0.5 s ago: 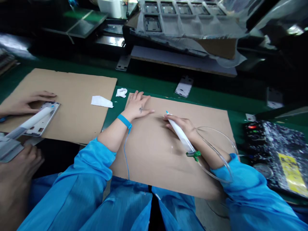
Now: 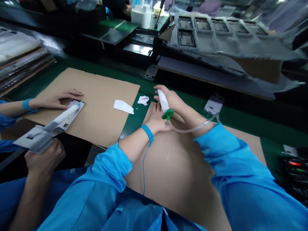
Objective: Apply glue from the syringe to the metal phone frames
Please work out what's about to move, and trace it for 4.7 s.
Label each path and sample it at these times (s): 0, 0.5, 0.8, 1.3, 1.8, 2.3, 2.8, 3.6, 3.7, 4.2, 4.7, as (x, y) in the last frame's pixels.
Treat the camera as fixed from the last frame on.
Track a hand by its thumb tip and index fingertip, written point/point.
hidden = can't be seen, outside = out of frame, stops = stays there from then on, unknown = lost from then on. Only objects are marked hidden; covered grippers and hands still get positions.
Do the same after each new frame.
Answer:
white glue syringe with green clip: (164, 103) (152, 90) (164, 94) (240, 148) (203, 155) (204, 151) (237, 145) (227, 144) (227, 145) (228, 145) (230, 145)
metal phone frame: (151, 72) (150, 77) (159, 84) (203, 119) (183, 138) (187, 145) (190, 149) stops
right hand: (154, 97)/(152, 88) (145, 90)/(152, 79) (160, 92)/(164, 82) (210, 136)/(222, 122) (189, 143)/(187, 135) (193, 138)/(190, 131) (200, 136)/(192, 131) (187, 134)/(191, 131) stops

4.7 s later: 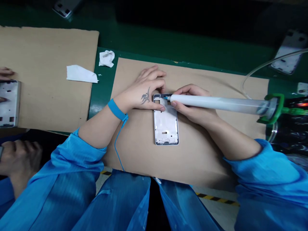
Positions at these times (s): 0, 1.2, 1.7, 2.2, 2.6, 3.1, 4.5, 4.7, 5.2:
white glue syringe with green clip: (221, 104) (228, 101) (227, 102) (225, 102) (221, 102) (219, 103) (219, 101) (230, 102) (192, 117)
left hand: (167, 115)/(161, 96) (166, 114)/(161, 96) (165, 114)/(161, 96) (167, 114)/(161, 96) (167, 114)/(161, 96) (167, 115)/(161, 96) (165, 114)/(160, 96) (166, 115)/(160, 96) (149, 82)/(147, 69)
right hand: (167, 102)/(175, 98) (169, 101)/(177, 97) (170, 100)/(177, 96) (171, 99)/(176, 96) (170, 100)/(175, 95) (169, 100)/(174, 95) (169, 100)/(175, 95) (174, 96)/(182, 94) (170, 100)/(170, 86)

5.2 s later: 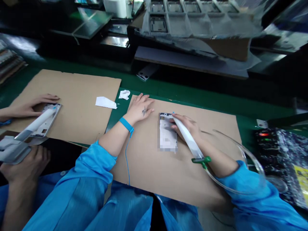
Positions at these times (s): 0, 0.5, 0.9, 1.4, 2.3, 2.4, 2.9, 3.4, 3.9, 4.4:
white glue syringe with green clip: (188, 138) (157, 101) (156, 88) (180, 105) (205, 132) (214, 127) (209, 129) (206, 130) (208, 130) (209, 129)
metal phone frame: (168, 132) (222, 85) stops
metal phone frame: (148, 71) (148, 71) (157, 74) (172, 88) (167, 131) (169, 134) (171, 137) stops
left hand: (155, 111)/(153, 101) (152, 112)/(152, 102) (152, 111)/(152, 101) (146, 104)/(147, 96) (166, 132)/(164, 114) (167, 134)/(162, 117) (168, 135)/(162, 122) (168, 135)/(162, 122) stops
right hand: (171, 124)/(170, 115) (149, 95)/(147, 86) (149, 87)/(160, 75) (175, 100)/(183, 88) (188, 124)/(183, 108) (193, 119)/(185, 110) (174, 122)/(177, 122) (170, 124)/(174, 123) stops

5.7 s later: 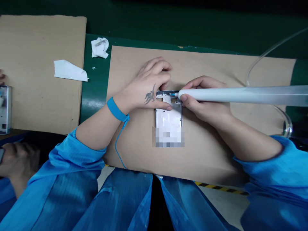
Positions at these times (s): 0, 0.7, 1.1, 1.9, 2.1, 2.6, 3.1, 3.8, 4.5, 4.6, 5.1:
white glue syringe with green clip: (243, 96) (243, 95) (242, 96) (243, 97) (243, 97) (244, 98) (241, 98) (245, 97) (203, 108) (218, 94) (153, 56)
metal phone frame: (169, 119) (169, 119) (169, 119) (169, 119) (168, 119) (168, 119) (170, 120) (168, 120) (177, 84) (195, 52) outside
left hand: (171, 113)/(165, 95) (172, 113)/(166, 95) (172, 113)/(166, 95) (172, 113)/(165, 95) (171, 113)/(166, 94) (174, 112)/(165, 94) (174, 112)/(162, 94) (174, 114)/(162, 94) (152, 69)/(145, 49) (153, 73)/(145, 50) (159, 90)/(146, 51)
right hand: (178, 96)/(184, 94) (174, 94)/(184, 91) (175, 93)/(182, 91) (175, 93)/(184, 91) (174, 93)/(184, 92) (173, 96)/(181, 93) (173, 97)/(178, 93) (174, 96)/(182, 93) (182, 90)/(189, 66) (193, 82)/(205, 53) (136, 42)/(136, 15)

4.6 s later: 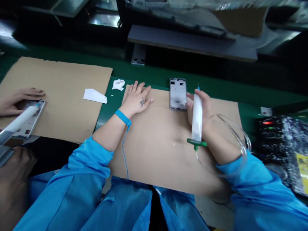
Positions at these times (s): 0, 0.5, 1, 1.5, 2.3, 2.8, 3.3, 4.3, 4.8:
white glue syringe with green clip: (197, 118) (154, 91) (153, 74) (209, 122) (216, 126) (217, 114) (207, 121) stops
metal phone frame: (178, 94) (220, 80) stops
metal phone frame: (139, 54) (139, 54) (148, 61) (179, 100) (165, 127) (168, 128) (168, 127) (167, 128) (166, 128)
left hand: (154, 101)/(149, 87) (158, 113)/(150, 88) (159, 114)/(152, 89) (155, 107)/(149, 88) (165, 130)/(170, 106) (168, 127)/(158, 112) (168, 128)/(162, 113) stops
right hand: (180, 109)/(186, 93) (144, 84)/(145, 70) (153, 73)/(161, 59) (187, 111)/(201, 98) (189, 120)/(183, 108) (190, 105)/(183, 107) (167, 115)/(174, 113) stops

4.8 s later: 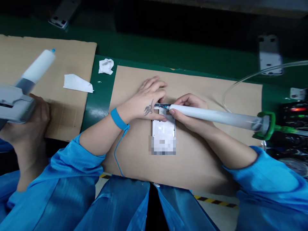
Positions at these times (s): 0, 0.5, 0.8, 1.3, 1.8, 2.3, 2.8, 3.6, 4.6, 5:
white glue syringe with green clip: (217, 117) (220, 118) (221, 118) (215, 115) (218, 115) (218, 114) (217, 114) (213, 115) (218, 131) (197, 139)
left hand: (165, 123)/(160, 105) (168, 124)/(162, 107) (168, 123)/(163, 106) (167, 120)/(164, 105) (169, 118)/(165, 105) (167, 118)/(166, 105) (168, 119)/(165, 106) (168, 120)/(164, 105) (164, 115)/(164, 100) (154, 95)/(152, 74)
right hand: (165, 111)/(174, 107) (166, 112)/(176, 108) (167, 111)/(176, 107) (167, 112)/(180, 108) (168, 113)/(181, 108) (168, 111)/(181, 106) (167, 110)/(181, 105) (166, 115)/(177, 106) (179, 117)/(184, 103) (168, 122)/(169, 107)

